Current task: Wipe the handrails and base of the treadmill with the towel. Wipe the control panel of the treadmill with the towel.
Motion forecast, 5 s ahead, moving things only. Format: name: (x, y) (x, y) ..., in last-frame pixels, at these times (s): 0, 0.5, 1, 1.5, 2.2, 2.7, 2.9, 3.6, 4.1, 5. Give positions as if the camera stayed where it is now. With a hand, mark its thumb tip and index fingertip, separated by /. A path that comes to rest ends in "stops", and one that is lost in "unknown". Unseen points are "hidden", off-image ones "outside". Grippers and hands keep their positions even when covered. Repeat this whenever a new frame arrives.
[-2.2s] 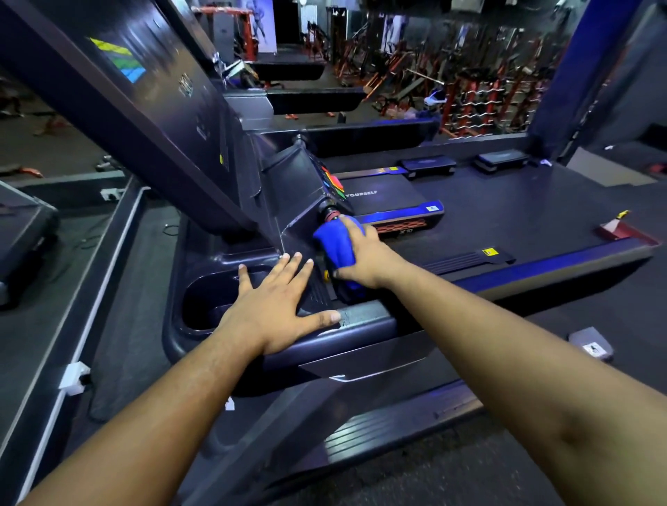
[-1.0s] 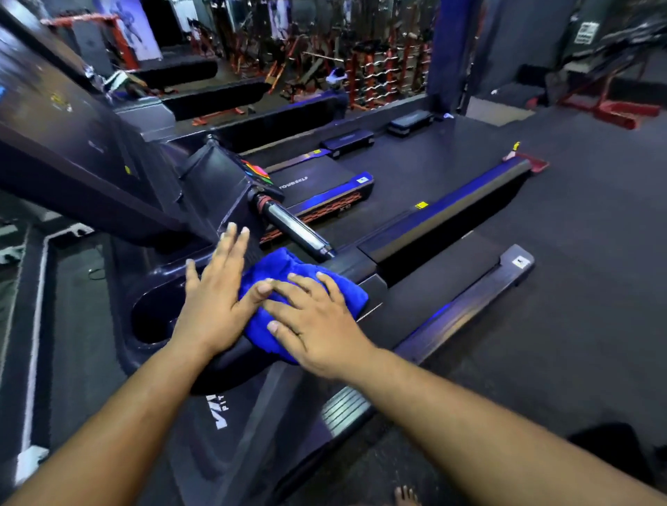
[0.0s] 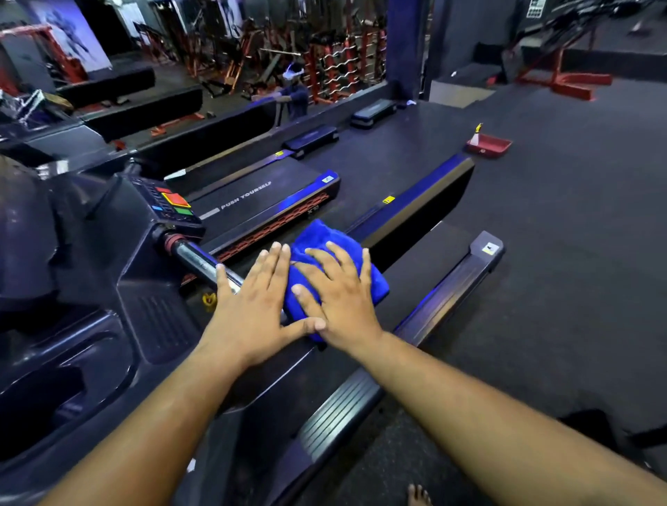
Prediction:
blue microfiber towel: (333, 273) (326, 285) (356, 246) (454, 167) (538, 119) (586, 97) (574, 94) (460, 79) (374, 88) (412, 126)
left hand: (322, 317)/(281, 245) (314, 309)/(282, 244) (352, 287)/(322, 228) (441, 197)/(402, 171) (537, 97)/(538, 93) (589, 77)/(582, 78) (573, 77)/(562, 86) (448, 70)/(445, 71) (364, 83)/(361, 85) (424, 114)/(415, 129)
right hand: (302, 286)/(303, 262) (305, 307)/(331, 269) (343, 253)/(349, 227) (446, 164)/(447, 156) (570, 108)/(594, 95) (607, 85)/(607, 80) (594, 80)/(598, 71) (463, 58)/(461, 57) (369, 73)/(365, 76) (408, 118)/(386, 142)

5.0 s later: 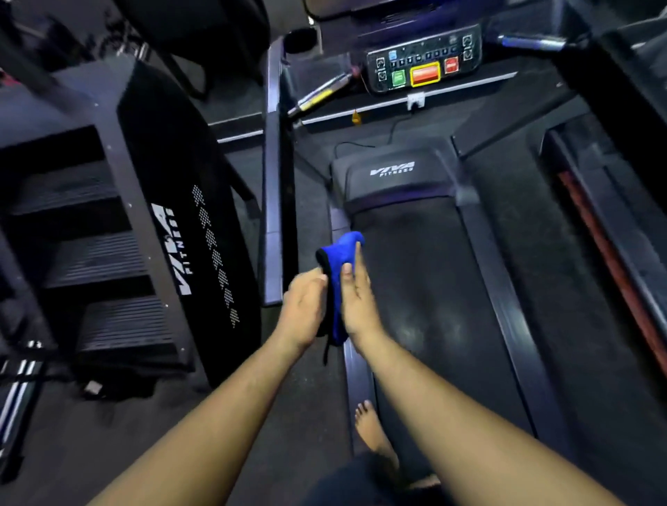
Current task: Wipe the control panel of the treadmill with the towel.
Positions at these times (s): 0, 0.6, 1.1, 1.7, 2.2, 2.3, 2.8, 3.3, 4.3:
blue microfiber towel: (339, 280) (290, 235) (285, 225) (276, 178) (277, 145) (277, 134) (276, 129) (275, 146) (283, 187)
left hand: (314, 270)/(327, 272) (275, 238)/(262, 226) (284, 226)/(263, 219) (291, 218)/(265, 201) (297, 183)/(270, 173) (297, 183)/(271, 172) (297, 184)/(270, 173) (295, 181)/(264, 171) (273, 170)/(244, 164)
right hand: (332, 261)/(347, 244) (282, 240)/(295, 230) (280, 236)/(288, 218) (269, 180)/(280, 160) (270, 135)/(275, 127) (276, 128)/(281, 118) (272, 132)/(277, 121) (263, 155)/(258, 145) (273, 201)/(271, 181)

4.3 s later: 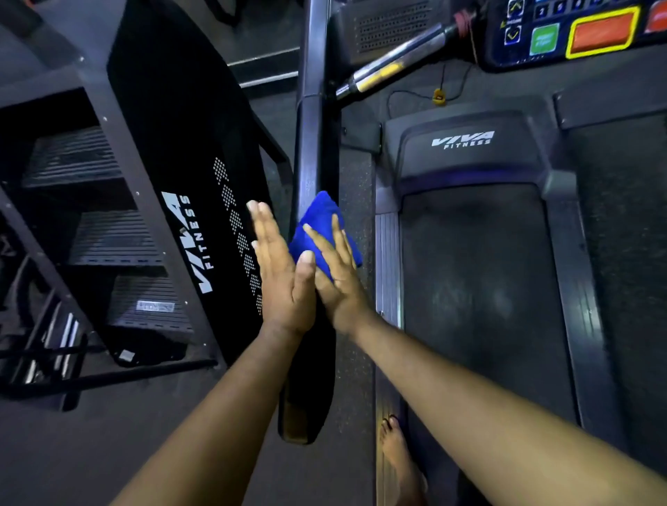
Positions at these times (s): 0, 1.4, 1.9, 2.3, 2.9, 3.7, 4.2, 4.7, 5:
blue microfiber towel: (323, 238) (398, 477) outside outside outside outside outside outside outside
left hand: (307, 241)/(261, 209) (387, 462)/(395, 441) outside/(645, 211) outside outside outside outside outside outside
right hand: (305, 264)/(304, 226) (416, 462)/(432, 381) outside outside outside outside outside outside outside

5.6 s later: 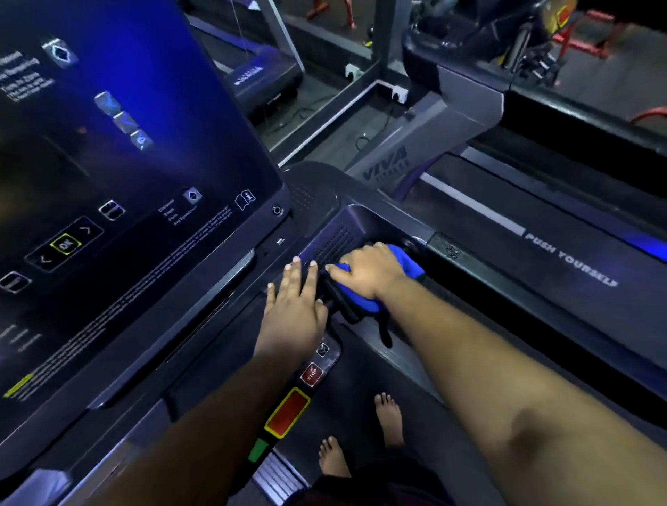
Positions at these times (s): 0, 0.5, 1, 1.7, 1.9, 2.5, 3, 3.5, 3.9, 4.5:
blue microfiber towel: (375, 279) (373, 289) (473, 242) (473, 253) (471, 259) (534, 300) (630, 359) outside (665, 380) outside
left hand: (316, 301)/(310, 263) (320, 299)/(309, 263) (403, 272)/(391, 231) (411, 271)/(408, 221) (414, 272)/(409, 223) (433, 289)/(437, 240) (523, 347)/(532, 291) (557, 379)/(562, 321) (561, 380)/(557, 319) (570, 390)/(555, 336)
right hand: (331, 263)/(352, 276) (339, 294)/(349, 273) (439, 256)/(436, 219) (430, 256)/(432, 215) (450, 272)/(446, 231) (507, 314)/(504, 267) (591, 384)/(586, 328) (640, 409)/(628, 358) (628, 401)/(618, 347) outside/(644, 398)

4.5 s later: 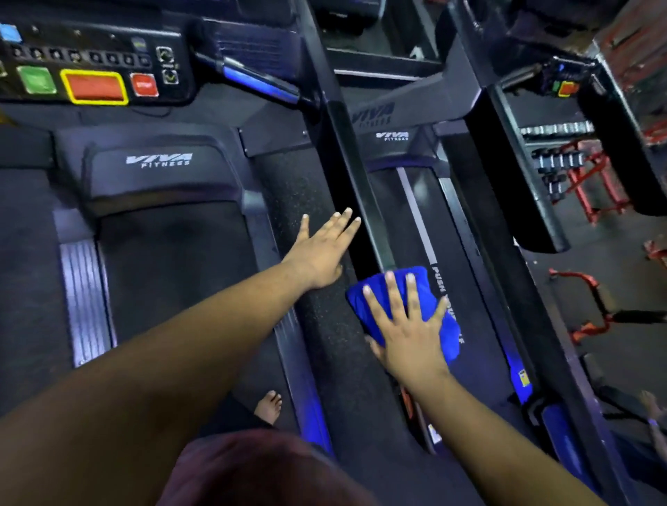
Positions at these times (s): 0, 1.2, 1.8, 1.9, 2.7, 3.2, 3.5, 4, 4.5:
blue microfiber towel: (404, 317) (362, 202) (348, 166) (342, 141) (385, 274) (404, 324) (394, 292) (384, 240) (343, 144)
left hand: (336, 262)/(355, 213) (280, 118)/(310, 89) (282, 119)/(311, 90) (286, 119)/(311, 89) (326, 204)/(354, 170) (350, 264)/(373, 229) (353, 270)/(375, 236) (326, 217)/(343, 177) (302, 128)/(319, 91)
right hand: (379, 346)/(377, 294) (343, 225)/(337, 204) (320, 180)/(317, 162) (314, 161)/(314, 145) (362, 309)/(353, 284) (383, 339)/(390, 295) (388, 283)/(408, 251) (359, 224)/(378, 193) (329, 139)/(342, 107)

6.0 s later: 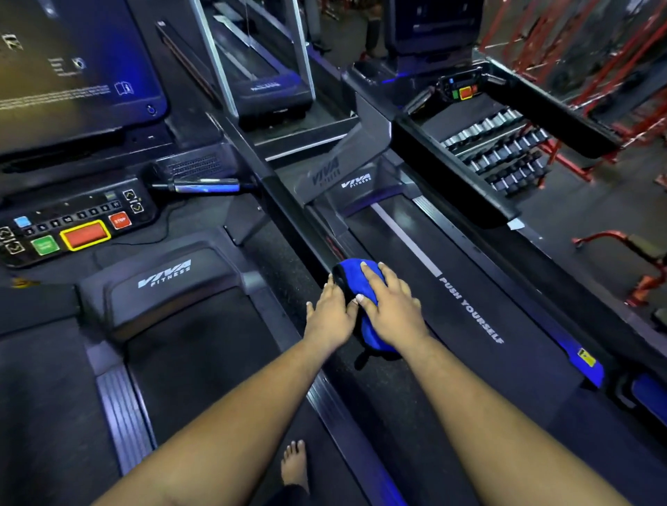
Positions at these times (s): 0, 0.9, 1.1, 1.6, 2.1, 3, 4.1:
blue microfiber towel: (370, 304) (342, 282) (342, 280) (378, 316) (364, 301) (341, 271) (379, 282)
left hand: (354, 299)/(341, 274) (330, 284)/(318, 275) (335, 291)/(314, 288) (390, 315)/(376, 300) (392, 306)/(357, 288) (393, 299)/(348, 295) (400, 298)/(354, 288)
right hand: (358, 293)/(364, 263) (330, 276)/(322, 252) (329, 283)/(317, 262) (375, 309)/(365, 282) (362, 286)/(347, 283) (337, 270)/(322, 257) (382, 294)/(368, 269)

